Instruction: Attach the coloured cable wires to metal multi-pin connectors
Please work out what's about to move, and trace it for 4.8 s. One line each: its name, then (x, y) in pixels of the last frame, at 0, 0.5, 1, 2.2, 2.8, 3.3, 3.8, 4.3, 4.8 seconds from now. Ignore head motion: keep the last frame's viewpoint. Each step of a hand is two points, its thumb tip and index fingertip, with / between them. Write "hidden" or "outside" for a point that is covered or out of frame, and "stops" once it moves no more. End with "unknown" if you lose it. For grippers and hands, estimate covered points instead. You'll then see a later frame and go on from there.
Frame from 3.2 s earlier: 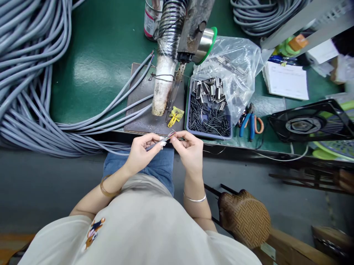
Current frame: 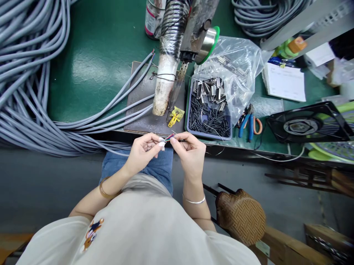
left hand: (170, 145)/(163, 143) (171, 146)/(163, 144) (166, 143)/(166, 138) (171, 145)/(161, 146) (165, 146)/(161, 149) (167, 148)/(161, 152) (165, 148)/(166, 149) (166, 144)/(162, 147) (167, 145)/(162, 146)
right hand: (170, 138)/(170, 140) (171, 139)/(171, 140) (167, 145)/(163, 147) (165, 143)/(167, 145) (165, 143)/(167, 146) (167, 146)/(166, 148) (168, 145)/(168, 148) (170, 150)/(167, 144) (195, 142)/(189, 142)

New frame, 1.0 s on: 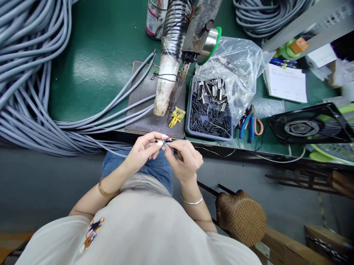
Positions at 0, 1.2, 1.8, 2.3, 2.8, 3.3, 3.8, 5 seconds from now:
left hand: (167, 143)/(167, 138) (171, 145)/(162, 146) (166, 146)/(162, 150) (168, 148)/(161, 153) (166, 148)/(166, 149) (167, 145)/(163, 147) (168, 145)/(163, 146) (168, 147)/(160, 149)
right hand: (168, 145)/(164, 147) (165, 143)/(168, 145) (166, 143)/(168, 146) (168, 147)/(167, 148) (169, 145)/(169, 149) (171, 150)/(168, 144) (196, 143)/(190, 142) (187, 138)/(183, 152)

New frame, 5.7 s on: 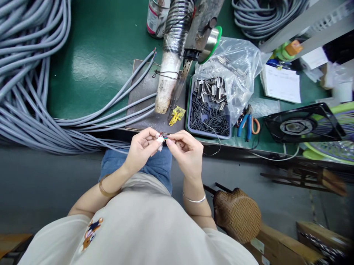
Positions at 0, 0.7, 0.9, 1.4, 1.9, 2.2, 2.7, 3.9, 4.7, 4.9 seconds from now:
grey cable with exposed coloured wires: (149, 142) (148, 141) (148, 141) (125, 155) (128, 156) (138, 155) (146, 151) (133, 160) (146, 153) (146, 153)
left hand: (166, 139)/(159, 142) (165, 137)/(158, 139) (164, 137)/(158, 138) (127, 158)/(127, 158) (134, 157)/(131, 158) (148, 158)/(145, 157) (160, 152)/(157, 152) (140, 164)/(137, 167) (161, 156)/(156, 157) (163, 155)/(156, 157)
right hand: (167, 139)/(164, 140) (167, 140)/(165, 144) (180, 139)/(175, 141) (171, 151)/(165, 151) (151, 162)/(150, 159) (152, 159)/(151, 158) (162, 154)/(159, 154) (159, 159)/(153, 158) (162, 152)/(158, 150) (162, 149)/(160, 151)

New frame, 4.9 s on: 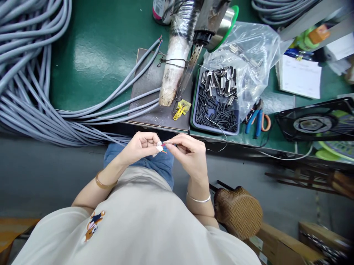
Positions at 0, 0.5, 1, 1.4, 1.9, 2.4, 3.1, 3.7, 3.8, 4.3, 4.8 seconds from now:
grey cable with exposed coloured wires: (149, 147) (150, 146) (153, 165) (147, 138) (144, 138) (150, 135) (154, 126) (156, 122) stops
metal multi-pin connector: hidden hidden hidden hidden (227, 77) (188, 122) (177, 121) (177, 117) stops
left hand: (166, 149)/(159, 151) (165, 147)/(161, 149) (172, 173)/(177, 179) (163, 136)/(156, 138) (162, 136)/(154, 139) (168, 131)/(164, 132) (172, 125)/(164, 128) (175, 119)/(168, 122) stops
right hand: (165, 143)/(163, 146) (166, 143)/(163, 143) (233, 181)/(229, 173) (216, 88)/(213, 90) (225, 78)/(228, 82) (198, 123)/(201, 130) (181, 127)/(182, 131) (182, 123)/(184, 129) (182, 124)/(184, 129) (181, 122)/(183, 128) (181, 125)/(182, 131)

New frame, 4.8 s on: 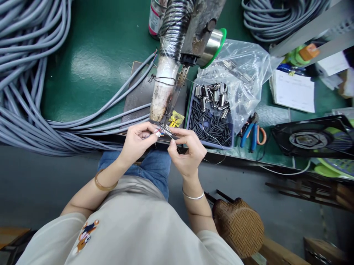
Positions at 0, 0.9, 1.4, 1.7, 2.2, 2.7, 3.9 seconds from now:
right hand: (172, 140)/(172, 147) (169, 136)/(170, 143) (169, 138)/(168, 145) (168, 136)/(168, 143) (168, 136)/(168, 143) (168, 134)/(168, 141) (166, 134)/(166, 140)

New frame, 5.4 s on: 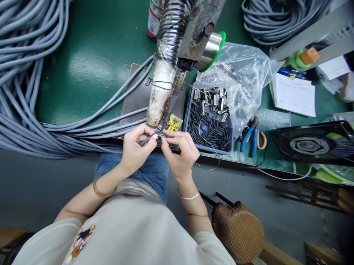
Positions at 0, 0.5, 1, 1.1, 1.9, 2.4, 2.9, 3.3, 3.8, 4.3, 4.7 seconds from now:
grey cable with exposed coloured wires: (143, 141) (144, 142) (139, 149) (139, 149) (136, 154) (131, 157) (133, 156) (140, 149) (142, 143) stops
metal multi-pin connector: (161, 133) (161, 135) (159, 140) (158, 142) (155, 145) (154, 148) (155, 148) (159, 138) (161, 135) stops
left hand: (160, 137)/(154, 139) (159, 140)/(156, 140) (157, 146)/(150, 145) (157, 147)/(149, 144) (150, 155)/(151, 150) (140, 160)/(141, 159) (143, 158)/(143, 157) (159, 148)/(152, 148) (158, 138)/(153, 139) (157, 134)/(152, 136) (157, 137)/(153, 138)
right hand: (163, 138)/(163, 142) (162, 142)/(162, 147) (179, 154)/(180, 151) (168, 153)/(168, 153) (161, 149)/(164, 154) (160, 157)/(159, 162) (160, 158)/(157, 163) (164, 148)/(164, 149) (165, 144)/(165, 150) (164, 140)/(163, 145) (164, 142)/(162, 146)

